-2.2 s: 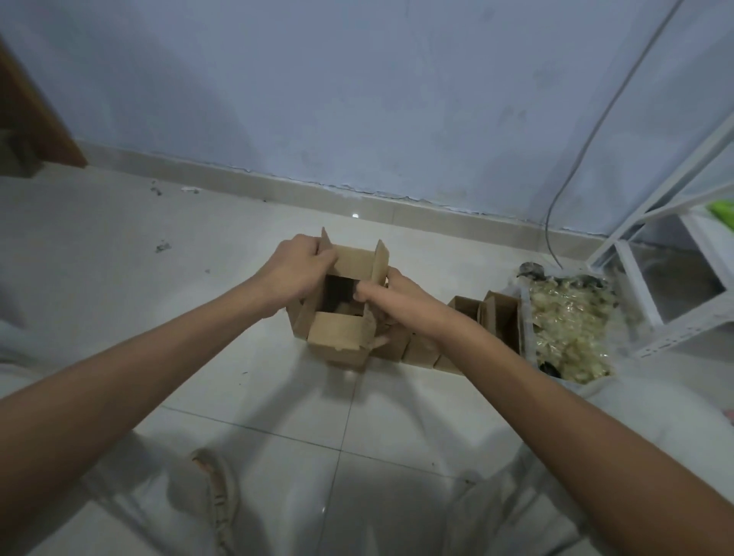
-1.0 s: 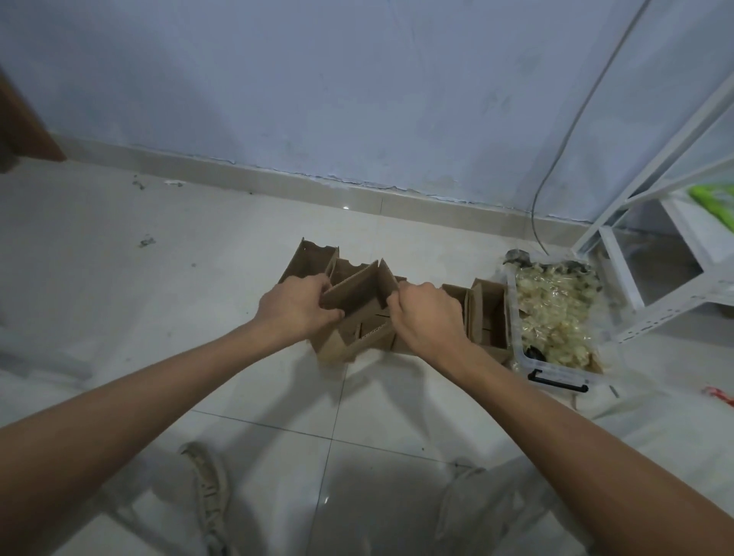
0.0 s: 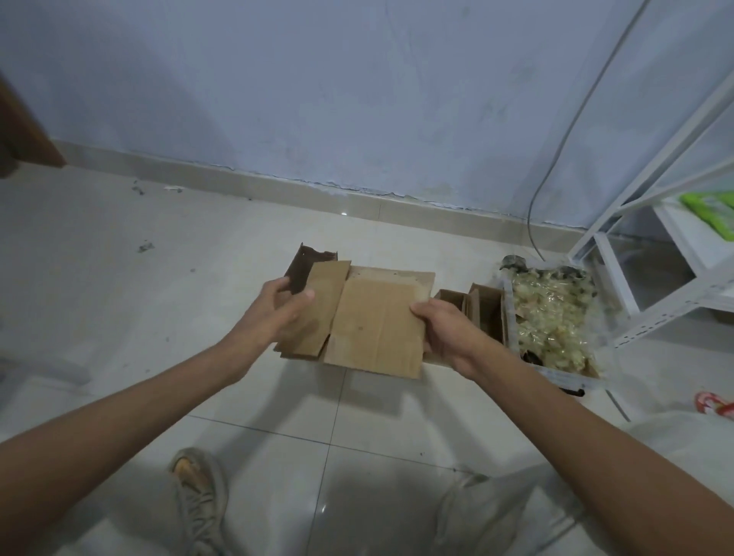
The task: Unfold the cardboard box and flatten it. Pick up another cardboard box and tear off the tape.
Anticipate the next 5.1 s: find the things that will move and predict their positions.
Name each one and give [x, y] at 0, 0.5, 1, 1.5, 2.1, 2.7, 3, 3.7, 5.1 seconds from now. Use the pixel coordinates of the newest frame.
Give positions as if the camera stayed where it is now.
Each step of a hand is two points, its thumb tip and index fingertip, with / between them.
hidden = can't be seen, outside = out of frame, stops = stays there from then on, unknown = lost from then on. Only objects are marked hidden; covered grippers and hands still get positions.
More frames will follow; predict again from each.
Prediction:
small brown cardboard box: [361, 321] [350, 381] [374, 419] [373, 423] [371, 419] [371, 421] [361, 417] [361, 419] [360, 431]
taped cardboard box with yellow sticker: [343, 308] [343, 308] [343, 308] [343, 308] [343, 308] [343, 308] [343, 308] [343, 308] [369, 284]
left hand: [314, 291]/[298, 277] [325, 376]/[316, 366] [354, 411]/[332, 409] [352, 421]/[332, 405] [344, 384]/[319, 383] [365, 417]/[331, 401] [332, 416]/[333, 415] [330, 412]/[319, 415] [350, 359]/[294, 255]
right hand: [413, 305]/[398, 305] [390, 372]/[389, 365] [403, 415]/[417, 428] [396, 418]/[409, 430] [417, 388]/[412, 406] [410, 422]/[410, 430] [379, 419]/[391, 427] [387, 434]/[386, 447] [437, 299]/[442, 284]

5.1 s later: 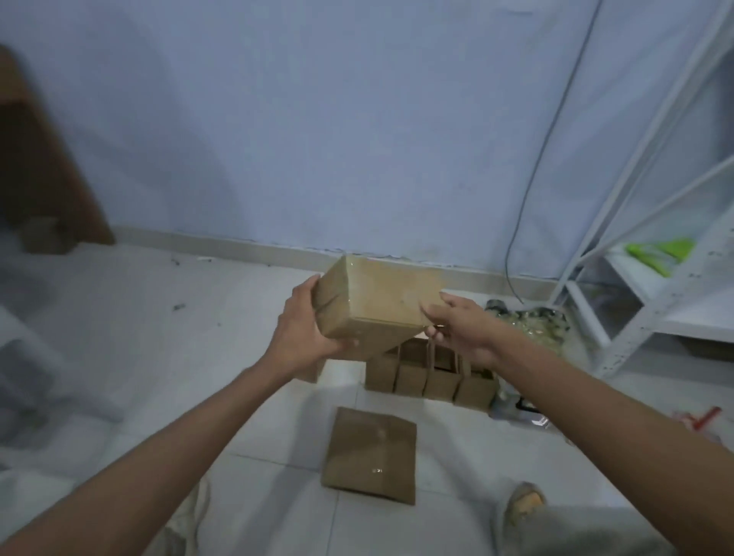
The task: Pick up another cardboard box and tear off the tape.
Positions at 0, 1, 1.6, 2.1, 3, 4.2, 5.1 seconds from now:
taped cardboard box with yellow sticker: [373, 306] [360, 319] [334, 313] [345, 329] [345, 322] [344, 322] [353, 334]
left hand: [361, 345]/[320, 278] [330, 324]/[336, 245] [349, 336]/[353, 262] [358, 356]/[360, 274] [358, 343]/[342, 275] [355, 338]/[335, 280] [351, 357]/[339, 290]
right hand: [420, 304]/[425, 301] [394, 350]/[397, 258] [368, 359]/[365, 275] [366, 355]/[358, 308] [388, 322]/[396, 316] [380, 317]/[395, 324] [382, 301]/[405, 306]

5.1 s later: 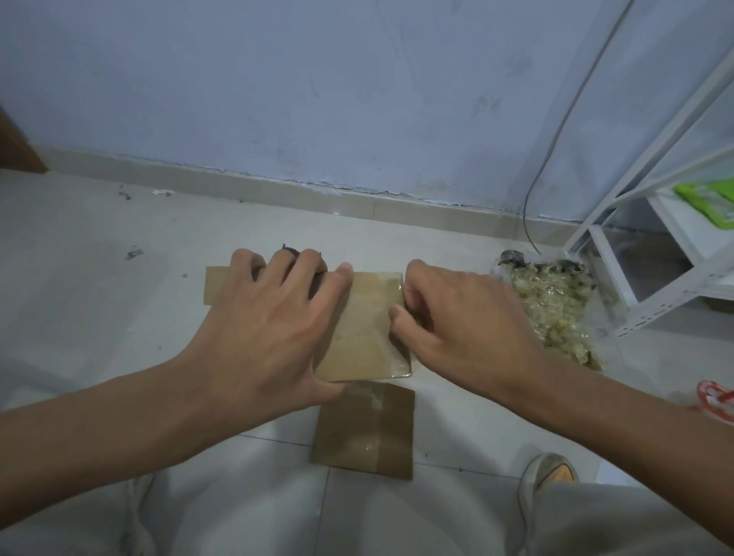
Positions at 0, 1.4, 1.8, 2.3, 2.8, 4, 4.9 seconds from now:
taped cardboard box with yellow sticker: [344, 323] [346, 364] [344, 384] [357, 353] [359, 406] [336, 425] [300, 370]
left hand: [342, 384]/[322, 276] [312, 435]/[319, 313] [302, 450]/[321, 321] [330, 427]/[335, 293] [354, 479]/[338, 379] [345, 476]/[323, 386] [301, 415]/[320, 375]
right hand: [392, 304]/[426, 308] [393, 329]/[417, 349] [412, 345]/[442, 371] [405, 307]/[438, 313] [404, 383]/[411, 372] [377, 384]/[396, 412] [362, 370]/[383, 386]

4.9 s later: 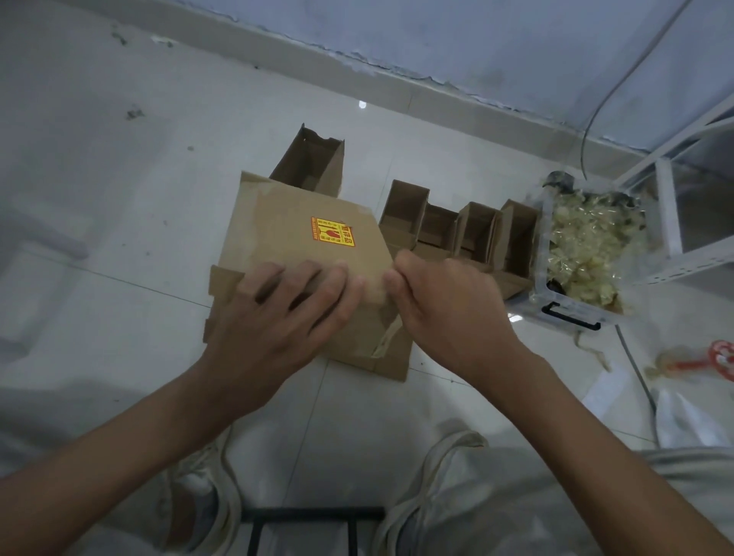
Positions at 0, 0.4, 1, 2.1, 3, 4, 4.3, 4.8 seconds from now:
taped cardboard box with yellow sticker: [315, 258] [333, 301] [347, 325] [330, 293] [328, 303] [311, 291] [314, 285] [320, 289]
left hand: [311, 306]/[337, 267] [329, 346]/[345, 265] [370, 376]/[353, 265] [343, 347]/[344, 254] [333, 358]/[345, 270] [325, 336]/[315, 257] [315, 332]/[316, 256] [330, 338]/[326, 253]
right hand: [386, 268]/[405, 289] [398, 252]/[397, 287] [399, 247]/[392, 285] [361, 303]/[357, 283] [356, 292]/[352, 328] [347, 315]/[357, 309] [346, 318]/[358, 311] [354, 320]/[364, 325]

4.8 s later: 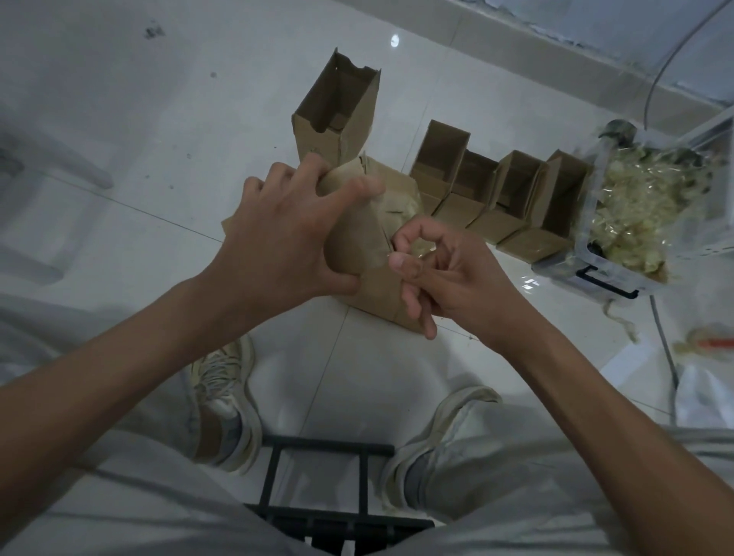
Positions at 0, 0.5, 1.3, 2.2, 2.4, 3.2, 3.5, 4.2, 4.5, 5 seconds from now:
taped cardboard box with yellow sticker: [356, 224] [354, 228] [350, 227] [333, 322] [348, 329] [358, 293] [368, 249] [361, 281] [361, 267] [359, 262]
left hand: [362, 276]/[363, 185] [376, 281]/[372, 186] [366, 279]/[370, 180] [364, 283]/[381, 212] [370, 282]/[385, 212] [369, 292]/[394, 201] [362, 290]/[390, 189] [373, 247]/[377, 172] [387, 272]/[379, 206] [384, 277]/[376, 201]
right hand: [390, 258]/[400, 265] [394, 242]/[400, 217] [396, 256]/[398, 265] [402, 255]/[404, 269] [408, 237]/[410, 254] [439, 218]/[447, 232] [436, 225]/[453, 200] [416, 218]/[412, 203] [398, 238]/[403, 223] [412, 233]/[410, 245]

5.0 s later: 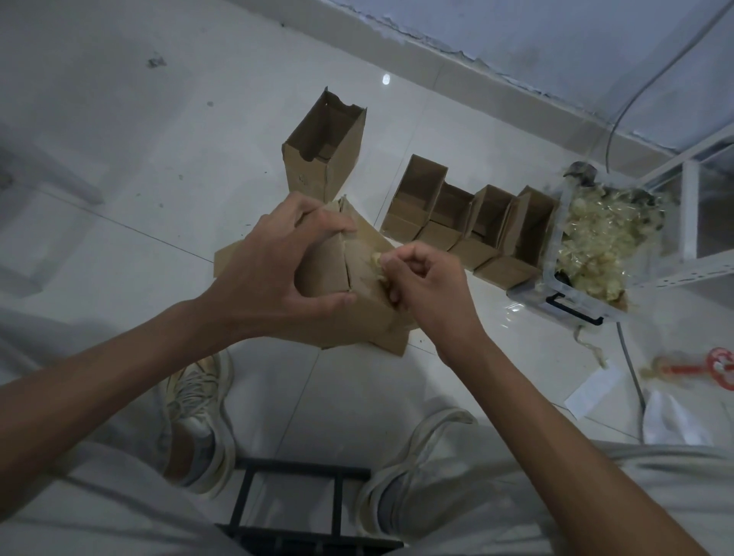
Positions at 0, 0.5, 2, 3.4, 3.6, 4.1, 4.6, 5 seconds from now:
taped cardboard box with yellow sticker: [335, 281] [342, 259] [345, 263] [349, 285] [350, 294] [356, 276] [358, 272] [350, 274]
left hand: [356, 295]/[352, 225] [365, 293]/[345, 224] [362, 302]/[340, 241] [360, 306]/[352, 229] [345, 330]/[352, 261] [338, 326]/[342, 263] [339, 323]/[344, 262] [340, 316]/[346, 240]
right hand: [385, 256]/[384, 267] [400, 250]/[398, 261] [413, 254]/[417, 263] [396, 254]/[411, 251] [388, 268]/[402, 267] [406, 258]/[415, 261] [381, 263]/[399, 262] [385, 267]/[391, 279]

